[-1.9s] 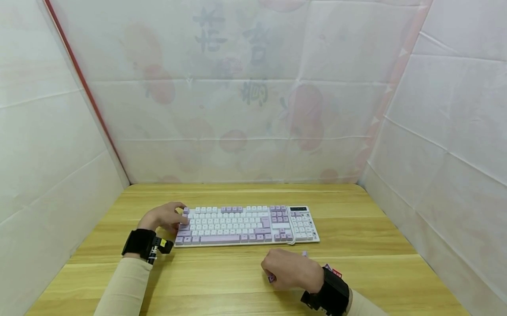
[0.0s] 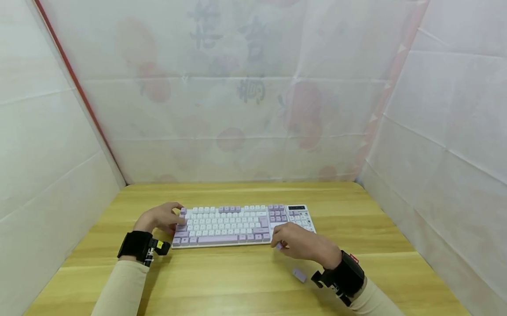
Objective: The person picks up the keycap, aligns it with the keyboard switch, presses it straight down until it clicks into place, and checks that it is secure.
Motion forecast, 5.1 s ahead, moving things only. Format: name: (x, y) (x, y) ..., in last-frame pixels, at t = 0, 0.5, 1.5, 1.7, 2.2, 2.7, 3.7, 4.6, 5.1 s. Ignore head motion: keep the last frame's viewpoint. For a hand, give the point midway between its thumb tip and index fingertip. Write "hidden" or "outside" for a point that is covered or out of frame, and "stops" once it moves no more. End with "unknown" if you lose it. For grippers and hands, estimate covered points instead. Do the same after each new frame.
small square purple keycap: (279, 247) (287, 234) (302, 209) (303, 206) (302, 205) (301, 207) (301, 210) stops
right hand: (279, 253) (288, 238) (303, 212) (304, 209) (304, 207) (302, 210) (305, 213) stops

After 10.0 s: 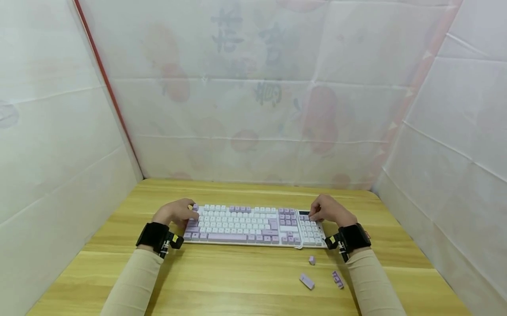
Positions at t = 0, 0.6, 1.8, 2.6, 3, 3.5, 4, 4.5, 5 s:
right hand: (315, 221) (315, 220) (313, 217) (317, 230) (319, 233) (325, 238) (319, 251) (315, 261) (316, 265)

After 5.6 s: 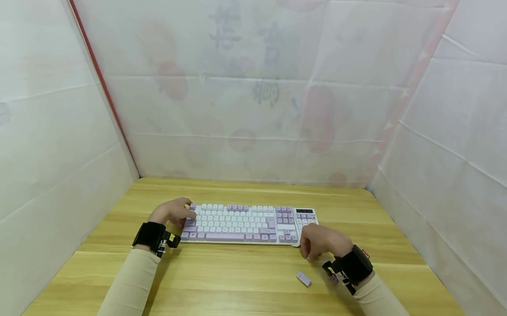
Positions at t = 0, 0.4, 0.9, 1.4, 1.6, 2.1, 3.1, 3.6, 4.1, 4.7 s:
small square purple keycap: (308, 257) (310, 248) (312, 236) (311, 225) (311, 225) (311, 223) (316, 217) stops
right hand: (315, 262) (316, 255) (313, 242) (311, 230) (311, 229) (310, 228) (319, 220) stops

